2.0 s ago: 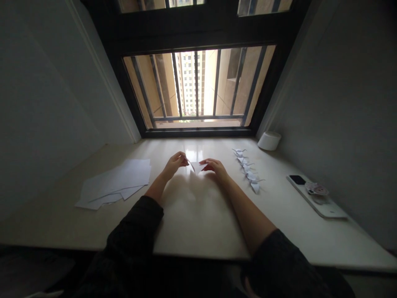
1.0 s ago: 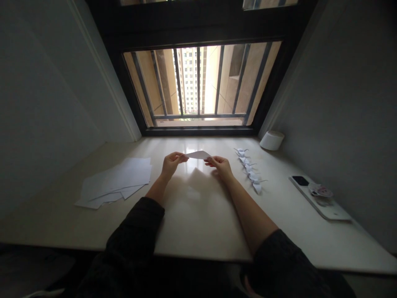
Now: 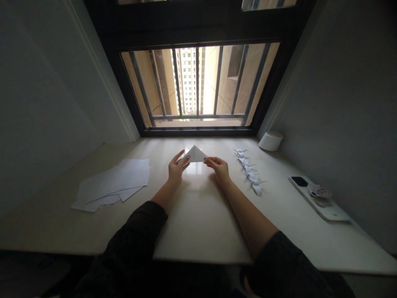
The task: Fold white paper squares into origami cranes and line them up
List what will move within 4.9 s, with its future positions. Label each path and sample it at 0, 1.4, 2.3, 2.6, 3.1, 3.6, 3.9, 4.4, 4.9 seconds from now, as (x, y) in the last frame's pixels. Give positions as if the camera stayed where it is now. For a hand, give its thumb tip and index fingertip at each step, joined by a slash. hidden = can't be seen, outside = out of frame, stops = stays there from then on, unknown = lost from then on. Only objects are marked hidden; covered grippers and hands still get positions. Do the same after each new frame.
small white paper square: (195, 155) (197, 163) (196, 165) (195, 160) (200, 161) (196, 162) (195, 162) (195, 162) (199, 155)
left hand: (190, 157)/(184, 152) (194, 161)/(193, 156) (195, 163)/(194, 161) (192, 159)/(191, 159) (196, 161)/(195, 162) (193, 158)/(193, 159) (191, 158)/(191, 159) (190, 157)/(191, 160) (199, 164)/(199, 166)
right hand: (206, 159)/(206, 159) (203, 161)/(203, 156) (203, 161)/(201, 158) (204, 159)/(205, 155) (200, 161)/(200, 164) (197, 164)/(198, 167) (196, 165)/(197, 169) (196, 166)/(198, 170) (203, 160)/(203, 166)

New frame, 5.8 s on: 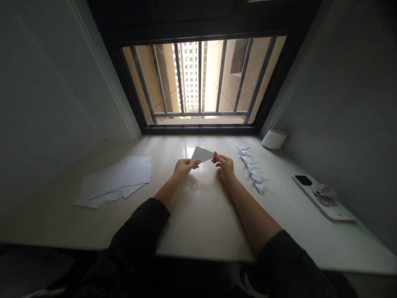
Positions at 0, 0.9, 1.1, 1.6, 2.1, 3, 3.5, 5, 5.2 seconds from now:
small white paper square: (201, 155) (199, 157) (199, 153) (196, 154) (199, 154) (200, 155) (199, 156) (193, 159) (194, 154)
left hand: (200, 162)/(199, 165) (194, 159)/(191, 157) (195, 159)/(190, 153) (197, 159)/(197, 163) (190, 155)/(189, 159) (187, 153)/(185, 159) (185, 153)/(185, 157) stops
right hand: (215, 153)/(213, 159) (203, 163)/(205, 166) (204, 160)/(204, 164) (201, 161)/(202, 165) (203, 161)/(204, 166) (207, 160)/(207, 165) (204, 161)/(204, 166) (203, 167)/(201, 162) (206, 160)/(205, 161)

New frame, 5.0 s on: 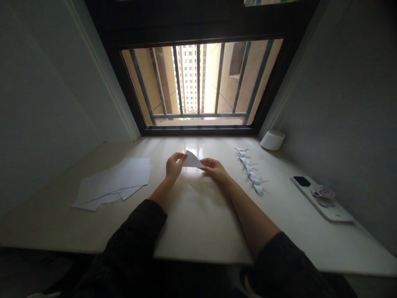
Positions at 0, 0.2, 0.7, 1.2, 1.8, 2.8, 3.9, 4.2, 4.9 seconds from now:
small white paper square: (192, 161) (193, 156) (199, 152) (196, 154) (199, 154) (195, 157) (197, 157) (199, 155) (200, 155)
left hand: (186, 155)/(186, 157) (184, 154)/(184, 155) (187, 155)/(187, 155) (190, 156)/(189, 160) (192, 156)/(187, 151) (192, 157)/(191, 157) (196, 160)/(194, 161) stops
right hand: (201, 168)/(200, 163) (204, 162)/(204, 162) (209, 157)/(208, 159) (207, 159)/(208, 158) (207, 157)/(212, 162) (206, 159)/(211, 159) (209, 156)/(210, 153) (200, 161)/(200, 163) (202, 160)/(205, 165)

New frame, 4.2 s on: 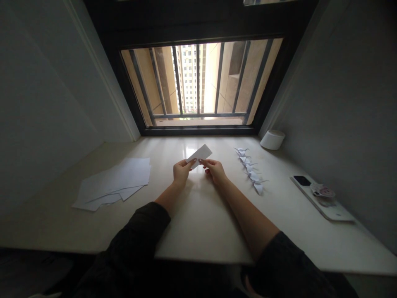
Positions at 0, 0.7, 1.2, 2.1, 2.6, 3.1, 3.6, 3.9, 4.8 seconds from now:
left hand: (196, 160)/(195, 161) (197, 159)/(196, 159) (202, 162)/(201, 165) (197, 163)/(196, 164) (198, 162)/(198, 163) (195, 159)/(195, 162) (191, 158)/(195, 160) (191, 157)/(195, 159) (193, 159)/(190, 147)

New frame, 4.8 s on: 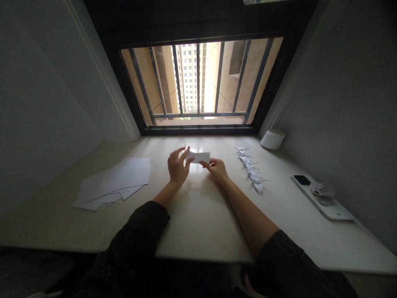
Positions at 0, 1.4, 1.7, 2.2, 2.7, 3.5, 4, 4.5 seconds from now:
left hand: (192, 158)/(190, 147) (197, 162)/(197, 161) (198, 163)/(198, 162) (194, 160)/(193, 159) (191, 158)/(189, 158) (187, 159)/(182, 153) (195, 159)/(191, 150) (195, 158)/(186, 152)
right hand: (201, 162)/(202, 166) (195, 168)/(197, 156) (195, 169)/(196, 158) (206, 158)/(203, 159) (211, 158)/(212, 151) (207, 162)/(203, 155) (209, 155)/(209, 160) (207, 157)/(210, 157)

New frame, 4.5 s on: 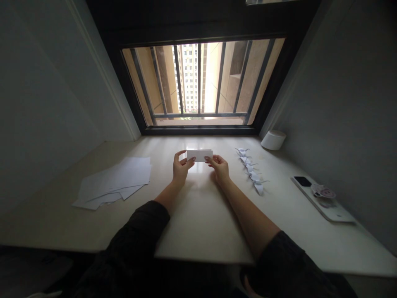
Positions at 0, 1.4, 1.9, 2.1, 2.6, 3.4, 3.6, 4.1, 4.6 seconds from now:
left hand: (195, 158)/(187, 152) (199, 163)/(196, 162) (197, 160)/(195, 158) (198, 161)/(197, 158) (198, 161)/(197, 160) (195, 159)/(193, 159) stops
right hand: (207, 157)/(210, 158) (212, 155)/(212, 157) (207, 157)/(206, 158) (200, 162)/(201, 164) (201, 162)/(202, 165) (208, 158)/(206, 162) (207, 159)/(204, 163) (203, 161)/(204, 166) (202, 162)/(203, 165)

